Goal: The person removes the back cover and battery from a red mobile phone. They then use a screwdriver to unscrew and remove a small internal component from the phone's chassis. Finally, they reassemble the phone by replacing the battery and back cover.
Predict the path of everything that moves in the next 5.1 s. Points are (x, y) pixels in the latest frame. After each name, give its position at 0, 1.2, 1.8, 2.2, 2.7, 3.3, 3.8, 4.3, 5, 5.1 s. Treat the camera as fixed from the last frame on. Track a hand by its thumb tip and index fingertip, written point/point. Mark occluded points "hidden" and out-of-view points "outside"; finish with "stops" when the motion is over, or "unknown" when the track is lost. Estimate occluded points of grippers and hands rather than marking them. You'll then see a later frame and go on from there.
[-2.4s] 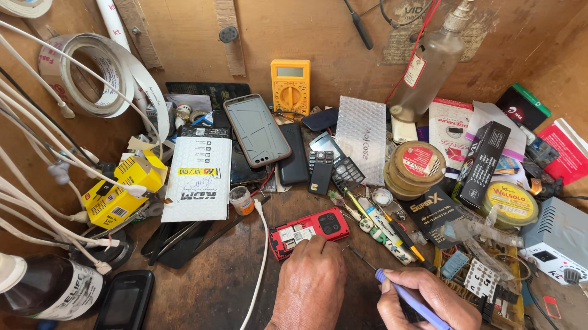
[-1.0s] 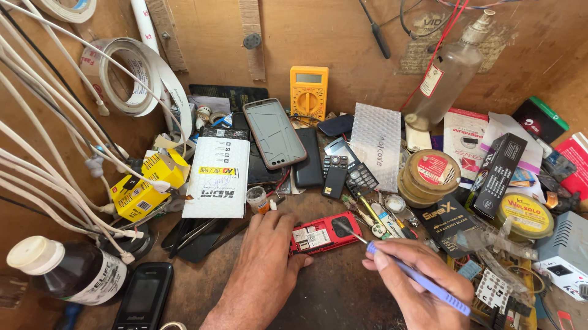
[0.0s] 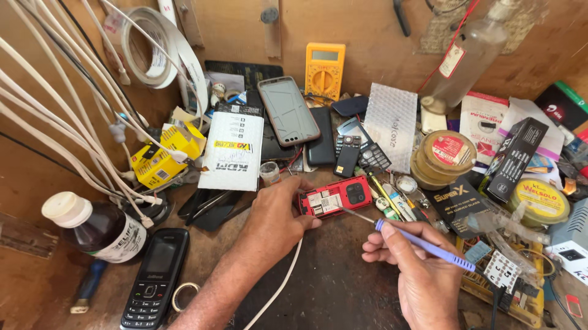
red mobile phone: (334, 198) (315, 202) (331, 201) (346, 198) (334, 209) (329, 212) stops
blue-handled soldering iron: (415, 241) (452, 236) (396, 239) (407, 242) (426, 260) (412, 237) (402, 233) (410, 212) (421, 219) (420, 219)
left hand: (316, 221)/(309, 190) (302, 152)/(305, 159) (310, 154)/(316, 156) (337, 191)/(332, 181) (328, 210)/(320, 197) (332, 238)/(315, 190) (336, 232)/(313, 191) stops
right hand: (390, 229)/(385, 225) (440, 218)/(429, 220) (346, 232)/(373, 200) (353, 230)/(389, 200) (407, 217)/(395, 197) (382, 219)/(381, 208) (372, 220)/(375, 203) (382, 201)/(379, 190) (389, 207)/(387, 198) (390, 207)/(387, 199)

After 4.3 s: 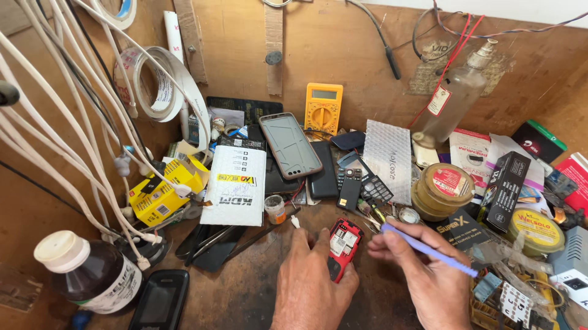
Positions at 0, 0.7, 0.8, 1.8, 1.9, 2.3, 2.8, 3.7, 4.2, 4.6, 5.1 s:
blue-handled soldering iron: (422, 248) (433, 255) (431, 254) (432, 253) (434, 270) (418, 249) (419, 254) (405, 259) stops
right hand: (393, 237)/(388, 225) (400, 243)/(396, 234) (401, 242)/(396, 235) (401, 245)/(397, 236) (399, 247)/(395, 241) (386, 236)/(384, 225) (383, 241)/(382, 234) (371, 249)/(373, 235) stops

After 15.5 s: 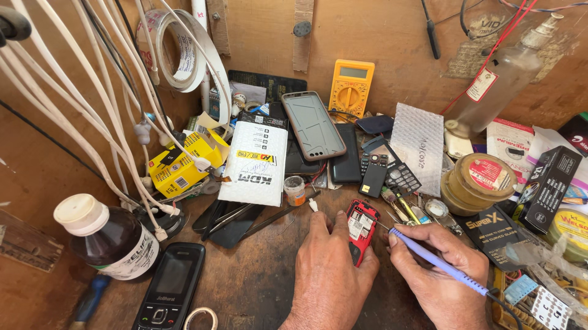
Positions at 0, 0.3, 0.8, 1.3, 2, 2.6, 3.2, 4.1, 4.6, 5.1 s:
red mobile phone: (360, 230) (360, 230) (360, 230) (360, 229) (350, 223) stops
blue-handled soldering iron: (431, 258) (431, 258) (431, 258) (431, 258) (423, 240) (416, 245) stops
left hand: (370, 255)/(336, 215) (370, 255)/(337, 213) (370, 255)/(337, 215) (370, 254)/(338, 215) (361, 244)/(329, 205) stops
right hand: (394, 243)/(398, 228) (394, 243)/(397, 229) (393, 242)/(399, 228) (393, 243)/(398, 228) (391, 223)/(391, 214) (380, 231)/(384, 220) stops

